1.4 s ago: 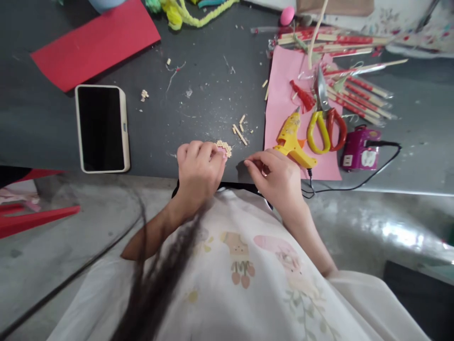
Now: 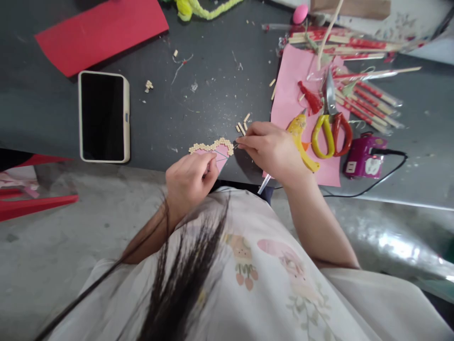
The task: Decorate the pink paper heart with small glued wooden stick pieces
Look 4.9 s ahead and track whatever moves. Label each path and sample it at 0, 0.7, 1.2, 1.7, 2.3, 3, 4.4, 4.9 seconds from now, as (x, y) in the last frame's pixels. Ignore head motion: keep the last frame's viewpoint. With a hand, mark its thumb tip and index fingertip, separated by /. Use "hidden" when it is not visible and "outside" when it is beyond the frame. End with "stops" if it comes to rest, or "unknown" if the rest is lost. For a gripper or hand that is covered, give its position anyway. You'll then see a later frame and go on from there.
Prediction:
pink paper heart: (215, 156) (212, 159) (220, 162) (229, 159) (228, 159) (217, 162) (218, 164) (221, 163)
curved strip of glued wooden stick pieces: (212, 147) (211, 146) (220, 145) (226, 147) (226, 149) (216, 151) (218, 151) (224, 149)
left hand: (212, 162)/(216, 160) (198, 158)/(202, 157) (208, 162)/(210, 159) (228, 177)/(234, 171) (220, 180)/(234, 174) (209, 181)/(222, 175) (192, 149)/(197, 142) (217, 156)/(216, 148)
right hand: (242, 143)/(238, 149) (245, 139)/(242, 147) (262, 143)/(258, 148) (268, 132)/(270, 133) (266, 132)/(266, 131) (276, 113)/(270, 115) (236, 162)/(237, 150) (237, 162)/(237, 152)

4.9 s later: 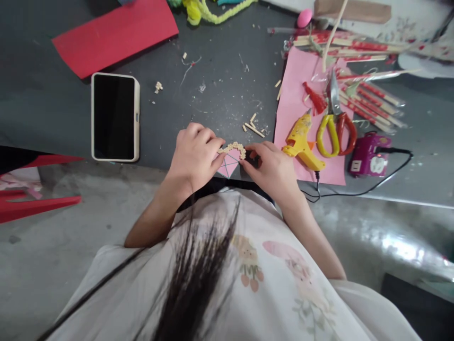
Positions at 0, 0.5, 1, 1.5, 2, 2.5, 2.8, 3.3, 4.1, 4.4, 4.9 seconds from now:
pink paper heart: (228, 162) (229, 161) (232, 157) (230, 155) (238, 149) (244, 136) (241, 120) (222, 118) stops
curved strip of glued wooden stick pieces: (231, 148) (231, 146) (232, 141) (225, 141) (223, 139) (219, 137) (213, 131) (202, 111) (203, 112) (204, 124) (202, 140)
left hand: (225, 154)/(223, 146) (225, 154)/(222, 151) (225, 151)/(223, 147) (224, 149)/(224, 141) (221, 147)/(222, 139) (219, 146)/(217, 138) (216, 143)/(211, 135) (207, 133)/(203, 121) (212, 141)/(206, 126) (215, 138)/(209, 123) (208, 120)/(207, 123)
right hand: (243, 161)/(244, 151) (243, 159)/(244, 151) (246, 156)/(247, 144) (238, 154)/(248, 129) (250, 142)/(254, 120) (256, 131)/(258, 113) (252, 114)/(253, 99) (243, 85)/(232, 99) (234, 93)/(235, 102) (225, 112)/(228, 117) (216, 116)/(218, 122)

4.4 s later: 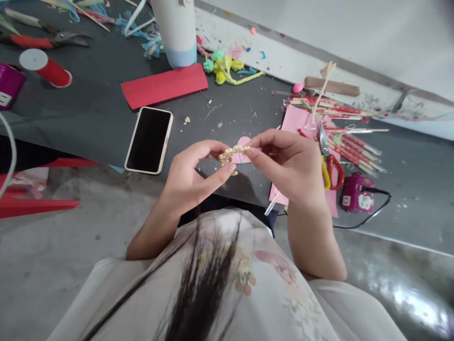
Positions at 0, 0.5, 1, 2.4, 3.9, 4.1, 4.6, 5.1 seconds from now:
pink paper heart: (242, 151) (242, 151) (242, 151) (242, 151) (240, 150) (242, 147) (243, 171) (233, 175)
curved strip of glued wooden stick pieces: (228, 154) (227, 165) (225, 173) (224, 173) (194, 175) (192, 176) (193, 172) (201, 176)
left hand: (234, 164)/(230, 154) (233, 153)/(232, 155) (233, 150)/(231, 156) (234, 145)/(227, 152) (195, 151)/(191, 154) (193, 151)/(190, 155) (193, 148)/(191, 153) (205, 153)/(200, 157)
right hand: (245, 150)/(245, 152) (239, 152)/(239, 155) (237, 151)/(237, 153) (245, 155)/(243, 144) (244, 152)/(250, 149) (248, 148)/(257, 156) (250, 173)/(248, 169) (235, 189)/(230, 181)

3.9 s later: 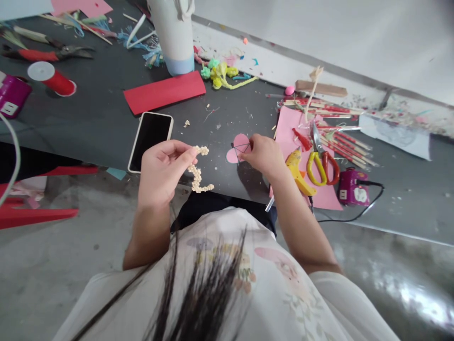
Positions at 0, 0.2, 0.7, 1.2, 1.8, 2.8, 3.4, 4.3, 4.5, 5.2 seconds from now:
pink paper heart: (239, 150) (241, 147) (243, 169) (234, 173) (238, 173) stops
curved strip of glued wooden stick pieces: (196, 172) (195, 173) (196, 170) (203, 173) (228, 176) (227, 175) (231, 176) (238, 171) stops
left hand: (197, 150)/(193, 153) (195, 150)/(193, 153) (195, 147)/(194, 152) (207, 151)/(202, 156) (234, 159)/(228, 163) (235, 158)/(229, 162) (244, 160)/(238, 165) (249, 151)/(242, 156) stops
right hand: (243, 152)/(248, 149) (246, 147)/(256, 155) (250, 171)/(247, 167) (236, 187)/(230, 180) (241, 181)/(235, 175) (248, 167)/(245, 158) (246, 158)/(245, 169) (252, 156)/(254, 160) (255, 154)/(252, 158) (250, 153)/(249, 158)

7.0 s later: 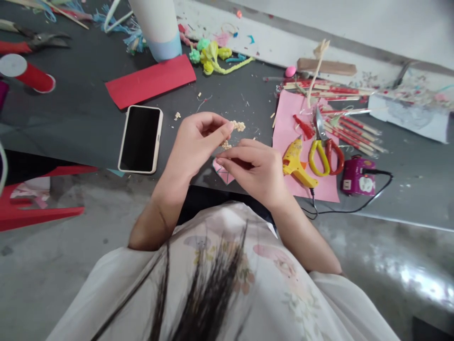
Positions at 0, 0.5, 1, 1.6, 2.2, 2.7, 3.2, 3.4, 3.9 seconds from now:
curved strip of glued wooden stick pieces: (226, 143) (211, 140) (206, 139) (218, 150) (223, 140) (226, 114) (231, 119) (230, 120) (233, 140)
left hand: (238, 123)/(231, 130) (221, 111)/(212, 119) (212, 108)/(203, 117) (230, 127)/(223, 133) (232, 113)/(228, 113) (218, 143)/(215, 126) (223, 147)/(216, 144) (219, 147)/(212, 145) (219, 156)/(212, 155)
right hand: (222, 159)/(217, 162) (286, 157)/(288, 157) (288, 151)/(293, 155) (232, 128)/(231, 116) (225, 122)/(232, 102) (242, 94)/(252, 74) (260, 96)/(263, 82) (261, 106)/(262, 95) (254, 142)/(252, 127)

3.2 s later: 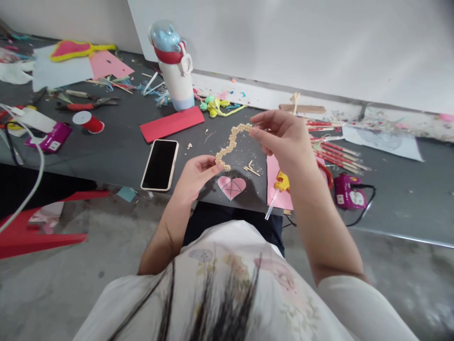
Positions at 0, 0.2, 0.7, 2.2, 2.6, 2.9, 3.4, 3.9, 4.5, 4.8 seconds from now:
pink paper heart: (231, 187) (231, 187) (231, 187) (231, 187) (231, 183) (231, 181) (229, 180) stops
curved strip of glued wooden stick pieces: (231, 146) (231, 147) (234, 161) (234, 178) (234, 177) (233, 178) (231, 178) (235, 172) (242, 168) (242, 167)
left hand: (227, 165)/(221, 164) (224, 165)/(219, 165) (224, 173)/(218, 173) (222, 176)/(220, 181) (221, 175)/(220, 179) (221, 176)/(222, 176) (218, 175)/(219, 175) (224, 170)/(221, 171) (229, 167)/(226, 166) (230, 165)/(227, 166)
right hand: (249, 132)/(250, 124) (251, 137)/(251, 131) (250, 162)/(248, 152) (246, 188)/(247, 175) (247, 188)/(247, 175) (245, 190)/(246, 177) (241, 189)/(243, 177) (246, 184)/(248, 171) (253, 183)/(258, 164) (253, 183)/(259, 165)

